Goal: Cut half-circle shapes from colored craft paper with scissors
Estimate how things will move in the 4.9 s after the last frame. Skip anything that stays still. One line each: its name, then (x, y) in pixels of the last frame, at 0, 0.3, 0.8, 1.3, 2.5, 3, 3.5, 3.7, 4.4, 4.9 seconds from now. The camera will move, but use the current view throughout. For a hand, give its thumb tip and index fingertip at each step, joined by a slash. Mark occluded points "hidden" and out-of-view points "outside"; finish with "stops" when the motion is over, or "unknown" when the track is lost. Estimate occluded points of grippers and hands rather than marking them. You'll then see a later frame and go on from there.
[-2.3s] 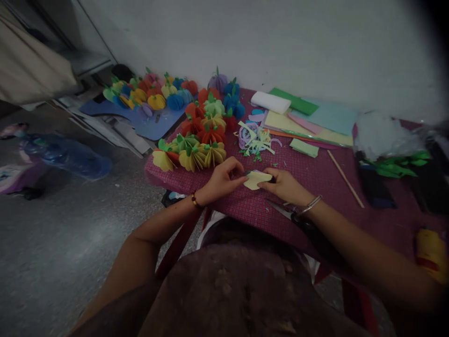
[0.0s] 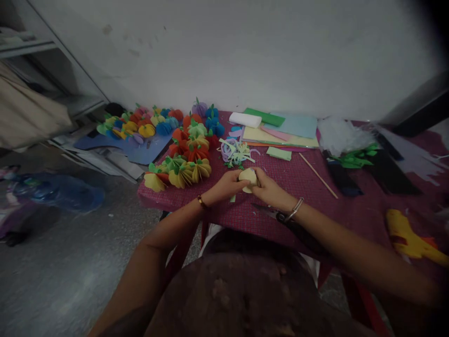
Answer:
stack of half-circle paper cutouts with yellow top: (248, 180) (249, 180) (243, 180) (241, 191) stops
light green half-circle paper cutout: (233, 198) (232, 196) (235, 182) (238, 165) (244, 155) (247, 152) (249, 155) (249, 156) (254, 152) (257, 157)
stack of light green paper rectangles: (279, 154) (279, 154) (279, 154) (279, 154) (277, 151) (277, 151) (278, 153) (277, 153) (288, 140) (273, 161)
left hand: (251, 183)/(249, 183) (249, 177)/(244, 183) (240, 185)/(237, 185) (222, 147)/(229, 153) (242, 147)/(241, 144) (243, 146)/(242, 145) (247, 147)/(244, 147) (247, 147)/(244, 148) (249, 149)/(244, 151) (255, 151)/(255, 156)
right hand: (249, 187)/(245, 172) (249, 186)/(247, 179) (246, 187)/(248, 184) (242, 188)/(244, 189) (285, 156)/(283, 153) (287, 159)/(284, 154) (290, 159)/(282, 153) (288, 161)/(283, 157) (294, 143)/(291, 147) (279, 162)/(282, 163)

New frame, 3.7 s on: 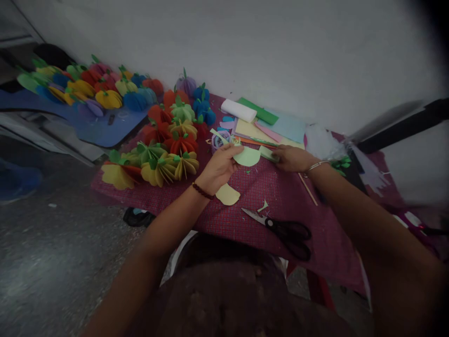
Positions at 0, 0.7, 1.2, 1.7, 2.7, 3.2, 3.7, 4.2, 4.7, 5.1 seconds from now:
light green half-circle paper cutout: (247, 156) (252, 152) (255, 158) (262, 160) hidden hidden hidden hidden hidden hidden
stack of light green paper rectangles: (268, 154) (283, 142) (273, 166) (293, 159) (273, 175) (309, 172) (290, 172) (314, 174) (300, 175) (292, 167)
left hand: (246, 145)/(242, 146) (247, 148)/(241, 149) (254, 151)/(253, 157) (256, 152)/(251, 156) (270, 165)/(261, 167) (298, 169)/(294, 173) unknown
right hand: (276, 163)/(272, 159) (287, 147)/(283, 149) (279, 167)/(279, 169) (293, 162)/(282, 157) (272, 176)/(274, 177) (289, 175)/(289, 169) (278, 178)/(281, 172) (315, 168)/(307, 166) (286, 174)/(282, 166) (299, 176)/(310, 159)

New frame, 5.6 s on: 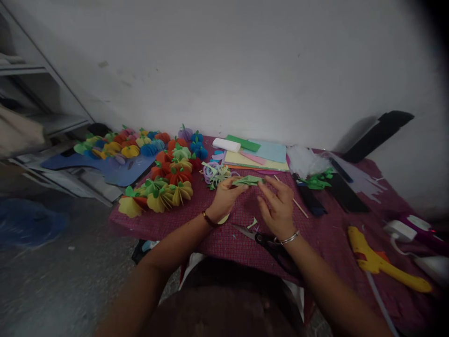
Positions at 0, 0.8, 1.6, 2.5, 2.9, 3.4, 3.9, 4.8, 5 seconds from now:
stack of light green paper rectangles: (248, 182) (253, 194) (279, 183) (258, 187) (258, 186) (259, 186) stops
left hand: (250, 187)/(246, 182) (254, 192)/(249, 188) (274, 176)/(278, 178) (268, 188)/(270, 182) (268, 189)/(270, 182) (267, 189)/(269, 182) (267, 191)/(269, 180) (269, 196)/(271, 184) (271, 196)/(271, 185)
right hand: (260, 198)/(255, 184) (256, 193)/(255, 191) (283, 183)/(281, 181) (272, 192)/(271, 194) (267, 194)/(268, 195) (275, 195)/(273, 191) (271, 194)/(269, 191) (267, 195)/(265, 198) (266, 195)/(266, 201)

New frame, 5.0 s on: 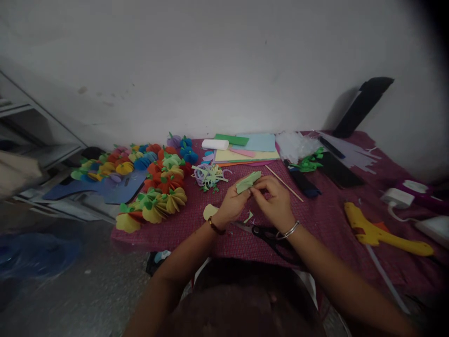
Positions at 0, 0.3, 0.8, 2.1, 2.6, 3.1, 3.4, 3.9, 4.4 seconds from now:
stack of light green paper rectangles: (248, 183) (246, 180) (243, 181) (248, 181) (246, 183) (250, 182) (245, 182) (256, 189) (251, 189)
left hand: (256, 188)/(257, 177) (256, 189)/(253, 178) (248, 181)/(248, 174) (251, 183)/(252, 179) (251, 184)/(251, 179) (255, 187)/(257, 181) (258, 194)/(255, 183) (247, 179)/(253, 179) (252, 184)/(255, 180)
right hand: (253, 188)/(254, 194) (256, 186)/(255, 181) (269, 176)/(271, 178) (261, 183)/(258, 180) (261, 185)/(257, 186) (259, 184)/(259, 184) (257, 188)/(259, 190) (260, 185)/(265, 185) (256, 188)/(254, 176)

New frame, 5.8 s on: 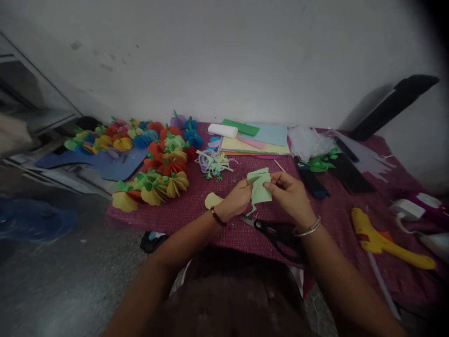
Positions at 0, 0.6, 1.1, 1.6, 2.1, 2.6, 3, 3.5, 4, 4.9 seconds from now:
stack of light green paper rectangles: (260, 186) (270, 181) (298, 166) (289, 164) (261, 182) (260, 184) (260, 185) (259, 183) (257, 184) (253, 170)
small light green paper rectangle: (255, 175) (249, 177) (256, 150) (256, 158) (256, 166) stops
left hand: (268, 180)/(270, 181) (260, 179)/(261, 179) (255, 153)/(259, 149) (279, 160)/(272, 164) (251, 181)/(252, 183) (251, 189)/(254, 184) (248, 186)/(251, 187) (247, 184)/(249, 185) (253, 176)/(248, 186) (245, 172)/(245, 176)
right hand: (263, 184)/(265, 183) (271, 177)/(274, 176) (301, 164)/(301, 164) (290, 169)/(293, 167) (266, 186)/(266, 187) (261, 191)/(262, 191) (261, 190)/(262, 189) (268, 192)/(267, 188) (267, 183)/(267, 188) (269, 189)/(273, 186)

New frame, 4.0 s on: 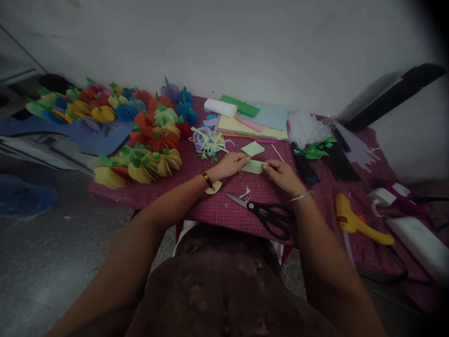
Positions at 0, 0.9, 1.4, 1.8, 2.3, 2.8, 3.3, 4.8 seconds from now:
light green half-circle paper cutout: hidden (251, 178) (249, 177) (260, 166) hidden hidden hidden hidden
stack of light green paper rectangles: (253, 167) (250, 152) (250, 154) (251, 160) (251, 163) (254, 162) (254, 166) (251, 167)
left hand: (250, 159)/(244, 168) (241, 154)/(242, 158) (241, 155)/(241, 160) (243, 159)/(241, 164) (243, 168)/(249, 165) (245, 162)/(242, 166) (245, 165)/(242, 168) (242, 167)/(237, 168)
right hand: (262, 166)/(262, 171) (264, 172)/(268, 169) (256, 185)/(245, 174) (264, 167)/(263, 167) (260, 166)/(256, 165) (260, 163)/(262, 153) (256, 168)/(258, 168) (257, 166)/(256, 167)

